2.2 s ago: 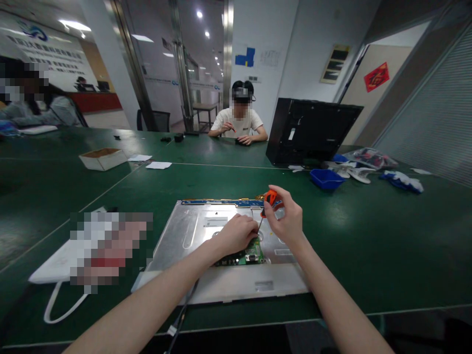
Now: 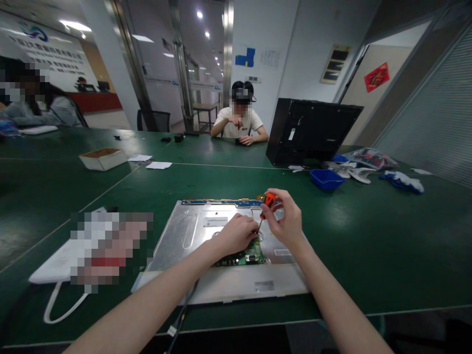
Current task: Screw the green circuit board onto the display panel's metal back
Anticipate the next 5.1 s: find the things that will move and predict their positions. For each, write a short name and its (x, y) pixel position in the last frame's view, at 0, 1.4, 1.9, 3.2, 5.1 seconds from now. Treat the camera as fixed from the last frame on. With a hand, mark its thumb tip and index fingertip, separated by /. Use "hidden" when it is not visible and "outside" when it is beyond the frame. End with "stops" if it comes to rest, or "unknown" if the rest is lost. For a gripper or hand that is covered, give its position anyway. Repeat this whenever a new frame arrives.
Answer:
orange and black screwdriver: (268, 205) (265, 206) (266, 206) (269, 206) (305, 308)
left hand: (255, 234)/(255, 236) (254, 233)/(255, 235) (254, 234)/(255, 236) (253, 234)/(255, 235) (217, 212)/(220, 216)
right hand: (264, 206)/(267, 192) (260, 210)/(264, 192) (259, 209)/(265, 193) (262, 208)/(270, 191) (294, 292)/(304, 272)

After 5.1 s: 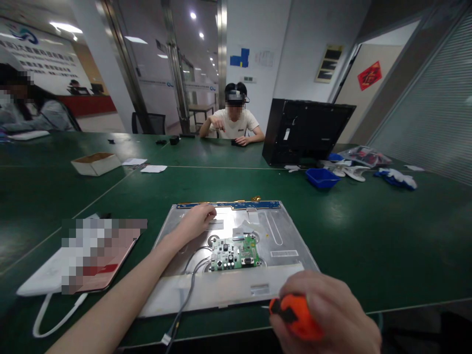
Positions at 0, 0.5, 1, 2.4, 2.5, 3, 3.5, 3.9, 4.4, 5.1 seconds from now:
orange and black screwdriver: (294, 315) (296, 235) (297, 234) (292, 233) (292, 233) (291, 233) (279, 236) (276, 235) (273, 236) (272, 234)
left hand: (213, 215)/(215, 219) (254, 262)/(258, 264) (261, 262)/(259, 267) (258, 262)/(261, 267) (257, 263)/(261, 267) (256, 263)/(260, 265) (253, 264)/(260, 263) (255, 264)/(260, 263) (255, 263)/(261, 261) (254, 268)/(262, 262)
right hand: (284, 298)/(292, 278) (290, 230)/(302, 209) (290, 229)/(303, 208) (286, 231)/(295, 209) (286, 230)/(294, 209) (286, 230)/(295, 208) (272, 239)/(280, 217) (268, 238)/(276, 217) (268, 241)/(273, 217) (269, 242)/(275, 216)

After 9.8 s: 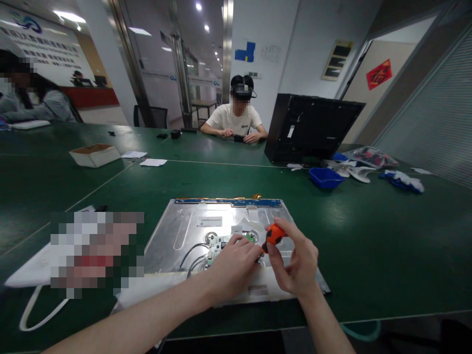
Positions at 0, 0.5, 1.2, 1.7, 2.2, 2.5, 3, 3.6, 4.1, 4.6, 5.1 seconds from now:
right hand: (270, 246)/(274, 220) (268, 244)/(275, 221) (269, 245)/(277, 223) (268, 240)/(275, 218) (266, 240)/(276, 219) (268, 243)/(276, 219) (265, 240)/(277, 218) (263, 240)/(277, 217) (265, 241)/(277, 218) stops

